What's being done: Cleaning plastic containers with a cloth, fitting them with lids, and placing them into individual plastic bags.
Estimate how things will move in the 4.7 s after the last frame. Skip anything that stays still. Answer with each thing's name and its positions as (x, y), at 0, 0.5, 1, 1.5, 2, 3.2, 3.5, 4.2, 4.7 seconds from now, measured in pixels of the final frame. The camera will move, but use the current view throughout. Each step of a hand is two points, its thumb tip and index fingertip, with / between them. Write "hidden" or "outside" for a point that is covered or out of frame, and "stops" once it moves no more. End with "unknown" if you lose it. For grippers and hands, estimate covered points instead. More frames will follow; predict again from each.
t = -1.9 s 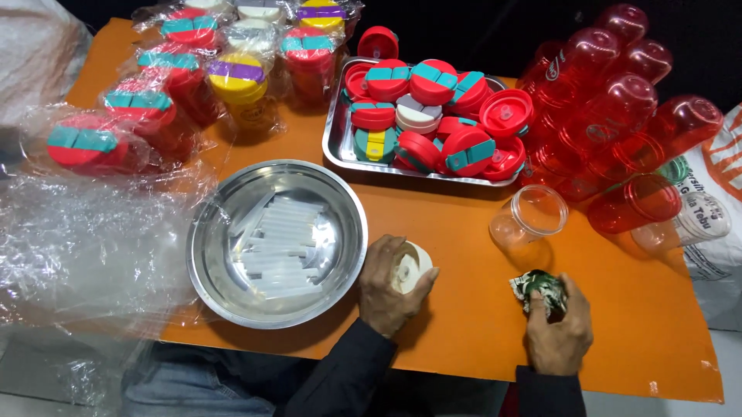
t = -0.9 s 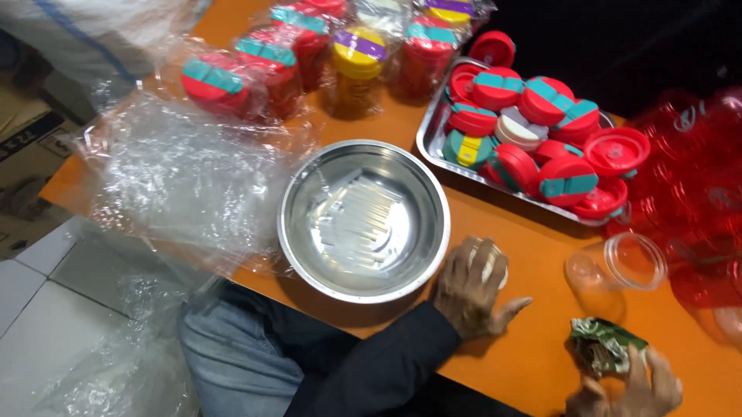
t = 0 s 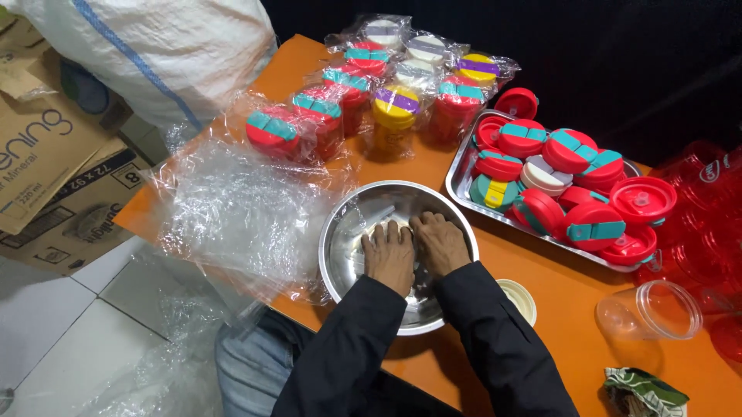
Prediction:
white lid with grey flip tab: (515, 302) (515, 302) (515, 302) (515, 302) (513, 299) (505, 266) stops
translucent plastic straw: hidden hidden (416, 216) (557, 244) (554, 266) (535, 262) (529, 264) (526, 266) (521, 263)
left hand: (411, 277)/(401, 230) (412, 273)/(396, 228) (410, 268)/(396, 225) (500, 278)/(494, 242) (519, 328)/(515, 282) (514, 280)/(510, 263) (508, 275)/(510, 263) stops
right hand: (423, 237)/(417, 228) (422, 236)/(420, 231) (424, 235)/(428, 224) (544, 250)/(549, 248) (539, 272)/(539, 268) (522, 265)/(525, 257) (518, 265)/(522, 260) (516, 266)/(519, 261) (515, 266)/(524, 268)

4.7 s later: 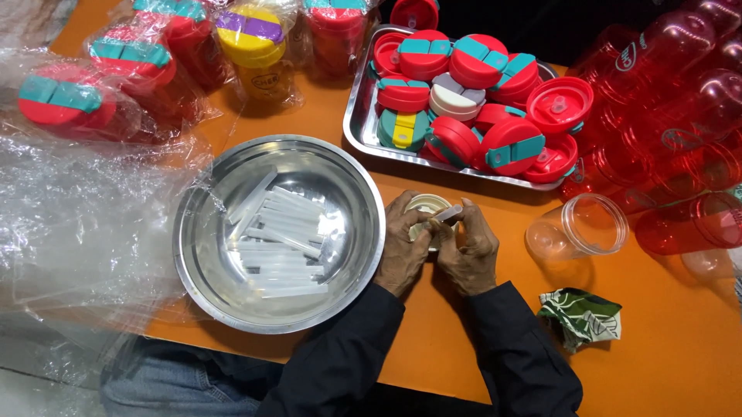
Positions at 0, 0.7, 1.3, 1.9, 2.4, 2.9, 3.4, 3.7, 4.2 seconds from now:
white lid with grey flip tab: (429, 221) (428, 224) (427, 221) (427, 224) (427, 228) (433, 232) (439, 237) (448, 247) (443, 268)
green and white patterned cloth: (580, 317) (580, 317) (580, 317) (580, 317) (580, 317) (580, 317) (580, 317) (567, 317) (471, 333)
translucent plastic straw: (445, 215) (443, 217) (444, 218) (444, 220) (443, 220) (449, 228) (458, 217) (473, 221) (466, 229)
left hand: (430, 230)/(434, 221) (429, 233)/(428, 223) (426, 231)/(426, 223) (426, 233)/(426, 224) (434, 241)/(432, 216) (440, 255)/(427, 206) (463, 269)/(423, 206) (469, 274)/(435, 216) (423, 267)/(433, 234)
right hand: (438, 220)/(448, 220) (434, 221)/(437, 217) (437, 221)/(446, 222) (431, 223)/(438, 220) (434, 226)/(441, 221) (459, 227)/(448, 215) (517, 291)/(527, 275) (547, 329)/(590, 306) (492, 352)/(486, 317)

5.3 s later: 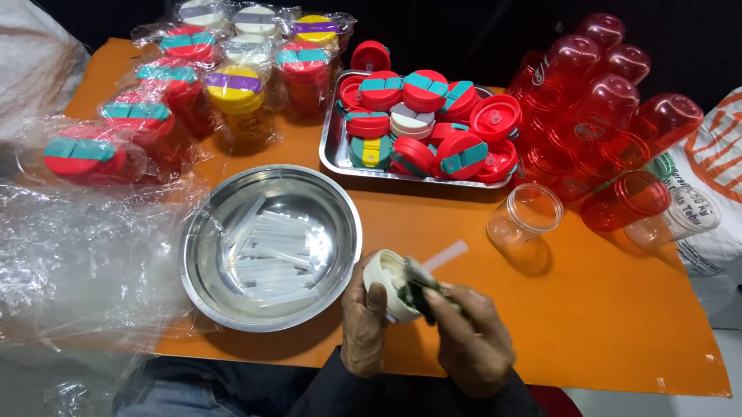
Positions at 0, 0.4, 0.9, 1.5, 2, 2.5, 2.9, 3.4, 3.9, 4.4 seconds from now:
white lid with grey flip tab: (392, 285) (384, 293) (381, 292) (385, 296) (384, 291) (394, 302) (397, 295) stops
green and white patterned cloth: (427, 290) (401, 285) (411, 281) (434, 279) (427, 272) (446, 290) (452, 288) (431, 308) (453, 257) (445, 266)
translucent plastic straw: (438, 259) (429, 264) (431, 269) (437, 269) (435, 268) (431, 298) (434, 284) (441, 271) (445, 263) (444, 263)
left hand: (376, 285)/(384, 255) (371, 299)/(369, 264) (378, 307)/(367, 264) (377, 298)/(375, 271) (390, 304)/(364, 260) (360, 270)/(408, 281) (370, 280)/(396, 271) (393, 299)/(381, 261) (407, 303)/(377, 260) (394, 295)/(379, 262)
right hand: (449, 308)/(440, 292) (431, 294)/(424, 279) (444, 293)/(428, 279) (455, 299)/(437, 277) (438, 290)/(432, 273) (456, 298)/(448, 273) (465, 293)/(457, 273) (445, 300)/(434, 281) (464, 286)/(451, 266) (459, 288)/(442, 272)

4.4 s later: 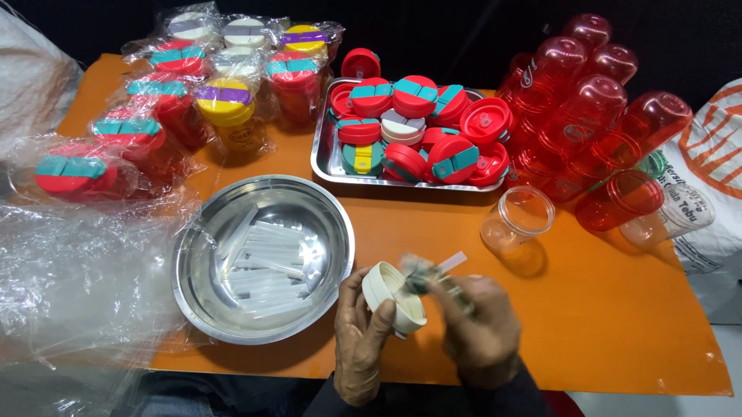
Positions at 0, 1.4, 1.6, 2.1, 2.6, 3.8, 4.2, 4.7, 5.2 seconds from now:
white lid with grey flip tab: (393, 298) (373, 283) (362, 278) (359, 275) (312, 254) (403, 211) (408, 213) (404, 216) (404, 217)
green and white patterned cloth: (430, 279) (442, 291) (483, 285) (474, 255) stops
translucent plastic straw: (438, 270) (406, 266) (392, 258) (392, 255) (360, 238) hidden hidden hidden hidden
clear plastic tumbler: (517, 220) (517, 220) (517, 220) (517, 220) (466, 225) (402, 242) (408, 243) (401, 246) (389, 246)
left hand: (388, 304)/(373, 270) (336, 278)/(358, 253) (327, 273)/(354, 251) (323, 274)/(348, 247) (294, 261)/(293, 224) (426, 234)/(389, 175) (439, 236)/(383, 182) (426, 237)/(374, 195) (430, 240)/(378, 200)
right hand: (453, 295)/(435, 279) (455, 283)/(451, 278) (497, 279)/(496, 272) (504, 241)/(562, 208) (455, 238)/(493, 194) (402, 245)/(425, 205) (409, 243)/(426, 205) (425, 244)/(428, 208) (448, 246)/(449, 205)

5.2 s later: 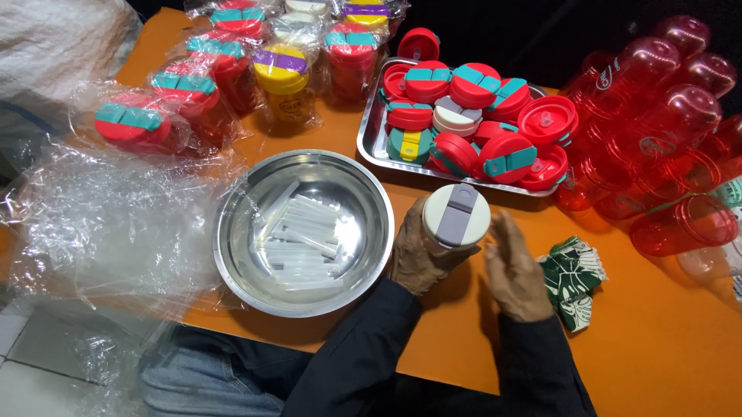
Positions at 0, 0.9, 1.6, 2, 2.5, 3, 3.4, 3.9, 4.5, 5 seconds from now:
left hand: (480, 243)/(431, 194) (471, 227)/(436, 187) (468, 246)/(444, 192) (476, 234)/(435, 193) (475, 244)/(433, 197) (446, 244)/(409, 210) (420, 265)/(390, 240) (477, 218)/(435, 195) (484, 251)/(439, 201) (477, 249)/(435, 203)
right hand: (494, 252)/(503, 210) (443, 250)/(438, 182) (451, 244)/(444, 180) (447, 254)/(445, 179) (434, 236)/(474, 198) (459, 243)/(435, 187) (436, 222)/(481, 191) (446, 253)/(437, 190) (451, 252)/(446, 171) (458, 258)/(436, 194)

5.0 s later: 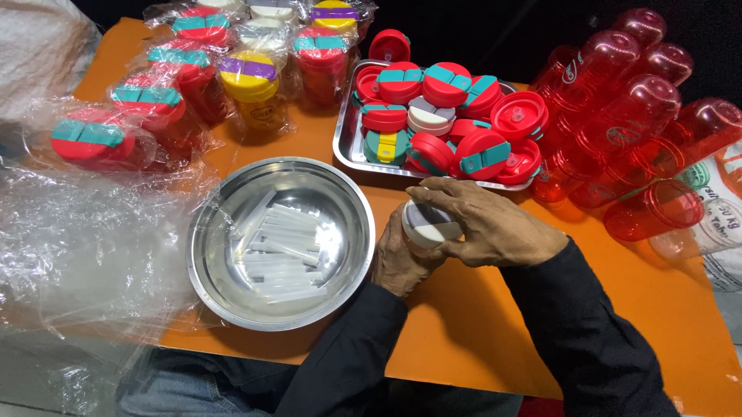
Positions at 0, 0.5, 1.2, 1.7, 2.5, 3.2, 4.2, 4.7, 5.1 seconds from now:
white lid with grey flip tab: (432, 219) (436, 216) (433, 216) (430, 218) (431, 219) (434, 218) (461, 202) stops
clear plastic tumbler: (422, 244) (426, 246) (427, 245) (423, 249) (422, 246) (424, 246) (458, 231) (442, 223) (442, 223)
left hand: (454, 245)/(411, 202) (446, 252)/(410, 204) (430, 241)/(408, 207) (440, 245)/(406, 203) (441, 239)/(408, 198) (436, 241)/(408, 206) (427, 259)/(417, 210) (429, 286)/(404, 248) (387, 367)/(379, 356)
right hand: (435, 255)/(409, 194) (413, 263)/(477, 178) (410, 253)/(463, 198) (408, 260)/(462, 204) (412, 254)/(430, 179) (411, 243)/(447, 186) (422, 225)/(473, 197) (415, 255)/(458, 226) (448, 280)/(467, 269)

